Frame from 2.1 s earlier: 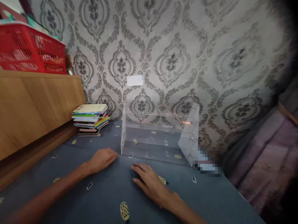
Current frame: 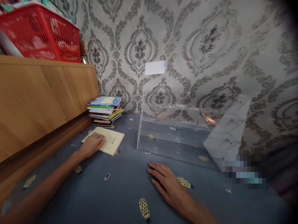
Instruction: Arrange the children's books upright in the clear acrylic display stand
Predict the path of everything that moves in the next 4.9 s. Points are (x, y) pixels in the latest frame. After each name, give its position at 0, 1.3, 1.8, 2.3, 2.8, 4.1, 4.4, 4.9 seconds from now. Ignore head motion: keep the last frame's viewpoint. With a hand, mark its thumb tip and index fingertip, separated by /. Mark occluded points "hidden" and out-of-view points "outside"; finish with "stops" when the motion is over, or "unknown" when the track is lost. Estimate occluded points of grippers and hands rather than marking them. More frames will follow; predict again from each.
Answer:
cream and green children's book: (103, 140) (112, 160) (124, 184) (145, 218) outside (171, 209) (171, 202) (175, 206)
left hand: (105, 141)/(104, 142) (112, 146)/(113, 138) (125, 164)/(129, 155) (144, 185)/(149, 174) (161, 170)/(154, 177) (156, 165)/(161, 163) stops
right hand: (152, 178)/(146, 171) (151, 178)/(145, 172) (152, 176)/(147, 172) (163, 184)/(155, 176) (181, 194)/(176, 197) (182, 187)/(175, 181) (183, 182)/(175, 176) (185, 184)/(176, 177)

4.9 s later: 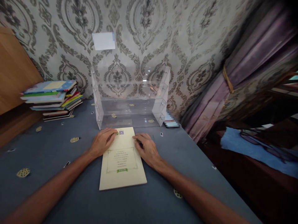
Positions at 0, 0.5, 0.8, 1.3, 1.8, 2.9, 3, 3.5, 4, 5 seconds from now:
cream and green children's book: (122, 156) (121, 156) (122, 157) (121, 156) (122, 153) (104, 152) (104, 151) (105, 143) stops
left hand: (114, 134)/(118, 133) (115, 136)/(119, 135) (115, 136)/(119, 134) (115, 136)/(119, 134) (138, 182)/(145, 166) (116, 170)/(116, 155) (116, 168)/(118, 153) (114, 158)/(119, 146) (119, 155)/(120, 146) (116, 152)/(119, 146)
right hand: (136, 141)/(131, 139) (124, 138)/(120, 133) (131, 134)/(127, 131) (131, 135)/(128, 131) (131, 134)/(127, 131) (132, 145)/(129, 150) (131, 146)/(129, 150) (130, 146)/(127, 150) (131, 143)/(127, 144) (135, 141)/(128, 136)

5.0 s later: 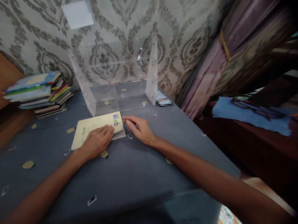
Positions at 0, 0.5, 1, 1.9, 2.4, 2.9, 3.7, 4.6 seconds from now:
cream and green children's book: (99, 129) (99, 130) (98, 132) (99, 132) (99, 130) (100, 151) (108, 145) (108, 138)
left hand: (112, 134)/(114, 129) (114, 138)/(114, 131) (114, 139)/(114, 131) (114, 138)/(114, 130) (86, 127)/(87, 121) (92, 142)/(87, 142) (96, 128)/(98, 123) (94, 117)/(93, 117)
right hand: (127, 121)/(120, 119) (122, 127)/(127, 135) (123, 125)/(123, 132) (123, 127)/(125, 134) (122, 130)/(125, 136) (127, 127)/(124, 130) (118, 127)/(115, 129) (112, 132)/(109, 125)

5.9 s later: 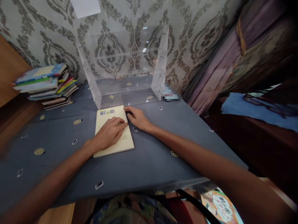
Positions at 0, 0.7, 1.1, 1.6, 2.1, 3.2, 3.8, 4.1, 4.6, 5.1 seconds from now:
left hand: (124, 129)/(129, 126) (128, 152)/(129, 142) (127, 149)/(127, 142) (126, 147)/(128, 142) (124, 153)/(129, 142) (112, 153)/(119, 145) (121, 113)/(124, 108) (121, 114)/(124, 110) (119, 114)/(123, 110) (115, 118)/(119, 113)
right hand: (129, 115)/(122, 109) (128, 128)/(122, 127) (129, 131)/(124, 130) (127, 135)/(123, 133) (129, 149)/(123, 138) (131, 143)/(125, 141) (131, 144)/(127, 147) (131, 144)/(127, 146) (132, 143)/(127, 145) (127, 130)/(122, 127)

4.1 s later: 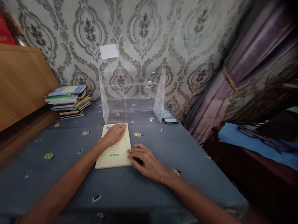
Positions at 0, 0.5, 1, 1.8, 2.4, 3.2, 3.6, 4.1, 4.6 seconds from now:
left hand: (125, 130)/(127, 127) (123, 130)/(126, 127) (119, 133)/(123, 129) (113, 133)/(117, 128) (110, 132)/(113, 128) (106, 129)/(110, 127) stops
right hand: (131, 159)/(127, 160) (131, 159)/(126, 160) (128, 146)/(124, 143) (126, 130)/(123, 127) (127, 130)/(124, 127) (127, 130)/(124, 127) (127, 130)/(124, 128) (127, 130)/(124, 129) (127, 131)/(124, 130)

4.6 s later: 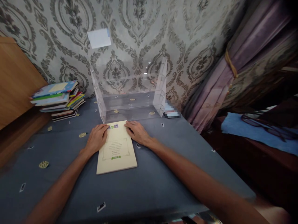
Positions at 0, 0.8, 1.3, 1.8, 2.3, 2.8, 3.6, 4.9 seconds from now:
cream and green children's book: (116, 146) (116, 146) (115, 153) (116, 168) (117, 187) (114, 135) (123, 144) (124, 145)
left hand: (106, 131)/(110, 127) (106, 131)/(110, 127) (108, 136)/(113, 130) (108, 145)/(114, 138) (110, 162)/(117, 151) (89, 136)/(109, 136) (111, 144)/(109, 136) (110, 130)/(113, 126)
right hand: (127, 129)/(124, 129) (127, 141)/(122, 140) (128, 161)/(124, 152) (133, 218)/(125, 184) outside/(125, 223) (132, 131)/(131, 136) (129, 132)/(133, 137) (122, 133)/(118, 130)

